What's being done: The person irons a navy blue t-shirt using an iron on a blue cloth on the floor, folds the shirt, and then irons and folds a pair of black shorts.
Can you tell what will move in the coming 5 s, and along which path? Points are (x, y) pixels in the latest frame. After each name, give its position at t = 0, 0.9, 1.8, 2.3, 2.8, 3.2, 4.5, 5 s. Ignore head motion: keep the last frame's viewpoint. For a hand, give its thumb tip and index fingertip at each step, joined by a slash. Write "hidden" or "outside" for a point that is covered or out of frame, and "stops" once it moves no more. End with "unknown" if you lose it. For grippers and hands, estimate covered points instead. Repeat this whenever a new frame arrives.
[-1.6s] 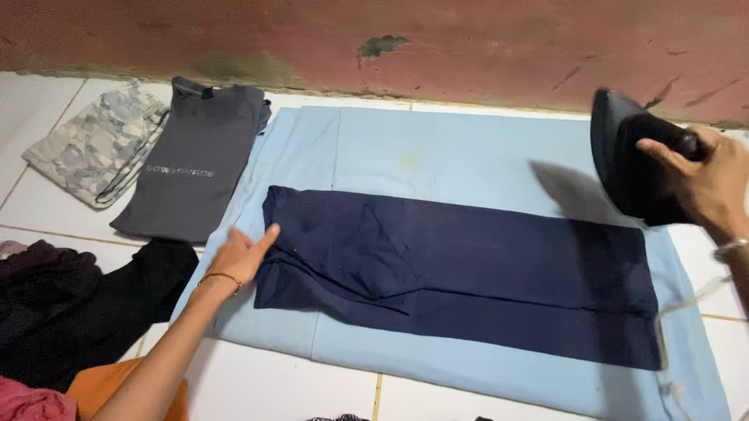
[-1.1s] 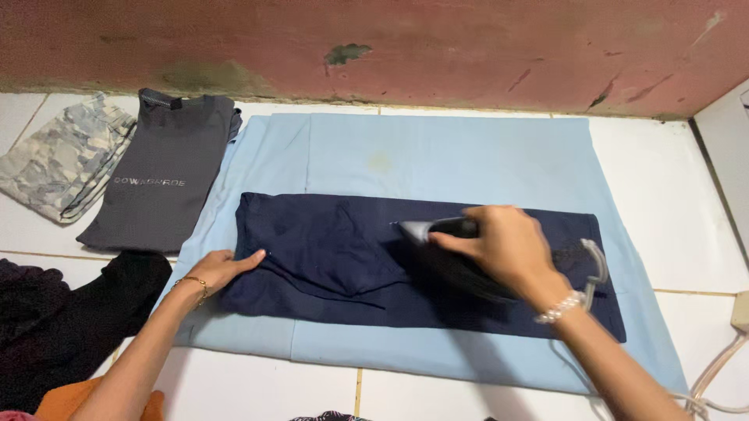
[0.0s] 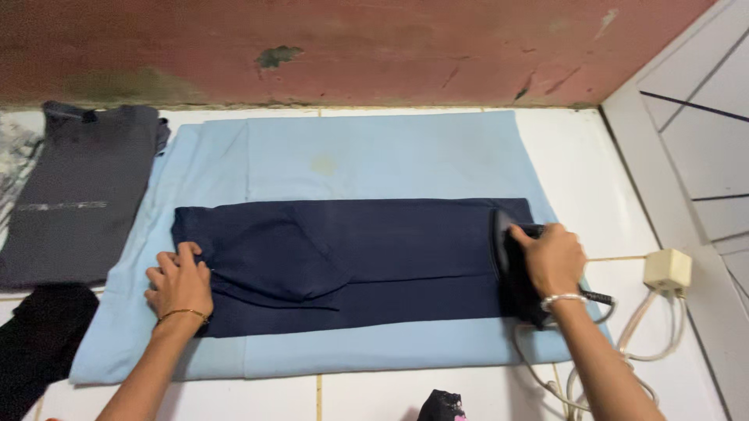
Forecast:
black clothes iron: (518, 263) (636, 213) stops
navy Starbucks t-shirt: (357, 267) (357, 267) (380, 264) (366, 264) (446, 242) (460, 257) (468, 215) (411, 211)
left hand: (207, 268)/(196, 253) (198, 275)/(145, 284) (167, 269)/(200, 281) (163, 208)/(185, 205) (485, 242)/(495, 211) (395, 258)/(392, 222) (338, 216)/(330, 233) (339, 277)/(334, 284)
right hand: (507, 228)/(541, 243) (664, 228)/(647, 233) (242, 322)/(227, 258) (225, 281)/(219, 212) (522, 226)/(504, 219) (538, 246)/(519, 249) (543, 149)/(537, 130) (443, 234)/(476, 211)

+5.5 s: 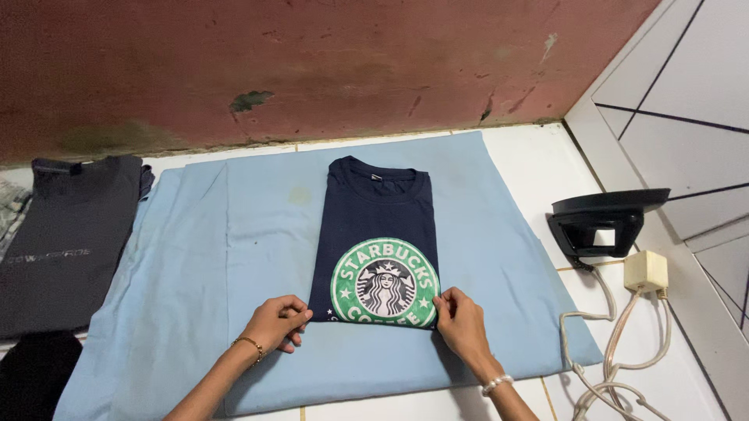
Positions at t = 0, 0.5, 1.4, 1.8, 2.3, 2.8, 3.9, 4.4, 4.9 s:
black clothes iron: (603, 222) (601, 220) (354, 186) (355, 218) (394, 235) (387, 254) (325, 225) (441, 202) (477, 202)
left hand: (310, 313)/(307, 320) (310, 313)/(307, 321) (302, 318)/(298, 326) (298, 319)/(296, 327) (298, 320)/(294, 329) (290, 316)/(293, 326) (308, 327)/(300, 331) (309, 321)/(302, 326) (305, 283)/(314, 291)
right hand: (437, 297)/(443, 306) (598, 241)/(619, 248) (323, 186)/(356, 177) (341, 231)/(376, 212) (378, 239)/(419, 227) (370, 259)/(412, 248) (324, 252)/(347, 220) (432, 181)/(467, 186) (372, 299)/(347, 255)

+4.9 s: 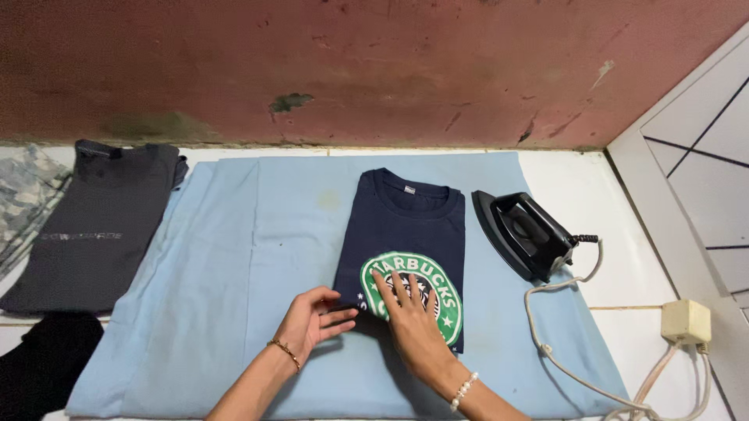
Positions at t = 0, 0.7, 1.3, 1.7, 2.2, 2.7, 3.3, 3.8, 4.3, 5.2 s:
black clothes iron: (523, 234) (523, 234) (511, 228) (425, 245) (339, 239) (389, 316) (361, 273) (361, 211) (498, 213) (556, 185)
navy Starbucks t-shirt: (404, 254) (376, 254) (369, 278) (355, 284) (355, 284) (355, 284) (355, 284) (355, 284) (355, 284) (363, 282)
left hand: (330, 292)/(337, 301) (238, 256)/(268, 246) (281, 301)/(267, 296) (273, 298)/(268, 298) (265, 304)/(265, 305) (270, 308)/(269, 305) (264, 308)/(261, 309) (263, 310)/(256, 310) (264, 311)/(257, 310) (270, 311)/(258, 308)
right hand: (398, 318)/(377, 269) (477, 238)/(464, 245) (502, 206)/(530, 207) (410, 238)/(439, 224) (312, 233)/(347, 220) (367, 332)/(399, 303) (340, 284)/(367, 255) (339, 199)/(375, 197) (495, 179)/(519, 191) (457, 245)/(478, 266)

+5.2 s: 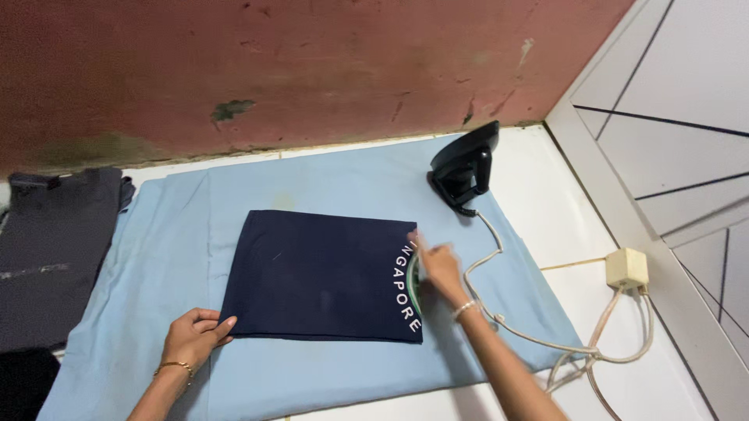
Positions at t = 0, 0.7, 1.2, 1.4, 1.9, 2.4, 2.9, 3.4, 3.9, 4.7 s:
navy Starbucks t-shirt: (324, 277) (363, 262) (671, 355) outside outside outside hidden hidden hidden hidden
black shorts: outside outside outside outside outside outside outside outside (71, 367) (276, 223)
left hand: (234, 318)/(222, 317) (388, 239)/(389, 244) (597, 382)/(621, 385) outside outside (516, 340)/(526, 342) (55, 375)/(47, 364) outside outside (150, 275)/(153, 282)
right hand: (412, 230)/(436, 248) (409, 265)/(399, 262) outside outside outside (691, 370)/(717, 361) (187, 262)/(162, 251) outside outside (208, 128)/(201, 166)

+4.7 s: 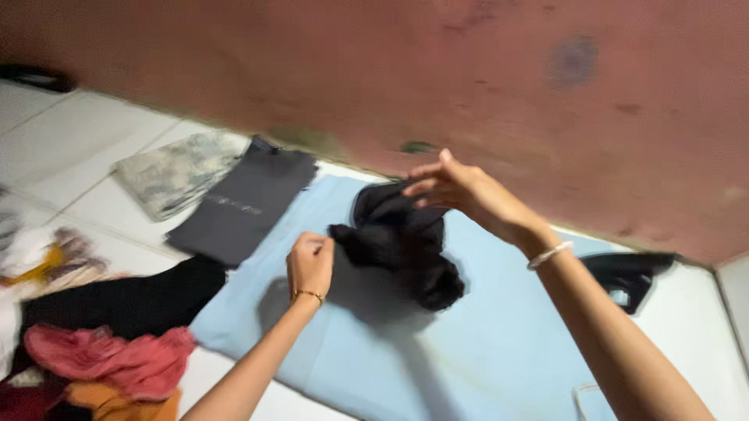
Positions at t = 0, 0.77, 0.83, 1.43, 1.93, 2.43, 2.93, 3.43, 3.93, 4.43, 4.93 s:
black shorts: (398, 243) (448, 260) (452, 241) (471, 297) (484, 297) (538, 167) (513, 211) (504, 248) (525, 270) (609, 388) (564, 339)
left hand: (329, 242)/(325, 248) (404, 232)/(391, 227) (390, 178)/(386, 177) (390, 286)/(381, 274) (400, 271)/(394, 259) (403, 68)/(404, 40) (423, 111)/(424, 124) (424, 148)/(454, 152) (558, 267)/(558, 266) (568, 415)/(544, 395) (534, 283)/(532, 283)
right hand: (447, 161)/(422, 184) (515, 273)/(513, 272) (558, 246)/(543, 241) (542, 303)/(554, 311) (577, 348)/(583, 339) outside (685, 173)/(681, 179) (611, 242)/(604, 236) (497, 255)/(484, 253) (552, 256)/(540, 247) (533, 274)/(524, 257)

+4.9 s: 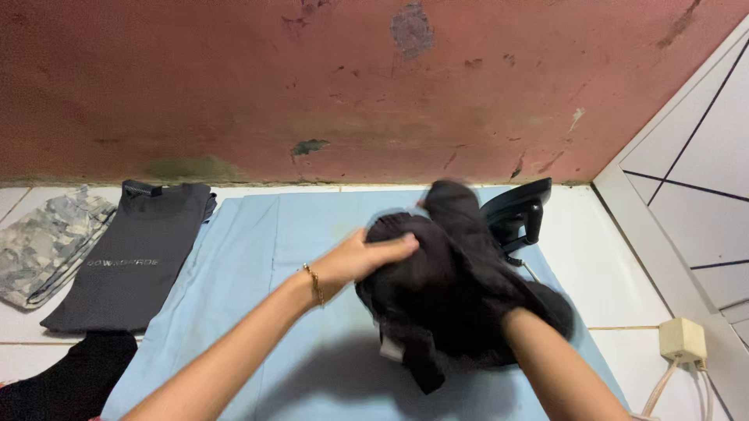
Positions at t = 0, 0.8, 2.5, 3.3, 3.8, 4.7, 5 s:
black shorts: (451, 287) (361, 226) (357, 214) (374, 220) (381, 187) (412, 188) (399, 130)
left hand: (409, 245)/(415, 245) (366, 210)/(373, 210) (251, 183)/(263, 181) (305, 235)/(281, 226) (284, 160)/(273, 145) (256, 98)/(267, 84) (243, 58)/(265, 40)
right hand: (420, 236)/(412, 223) (365, 223)/(353, 227) (469, 188)/(463, 185) (479, 172)/(480, 182) (511, 134)/(474, 119) (556, 117)/(543, 124) (567, 76)/(550, 78)

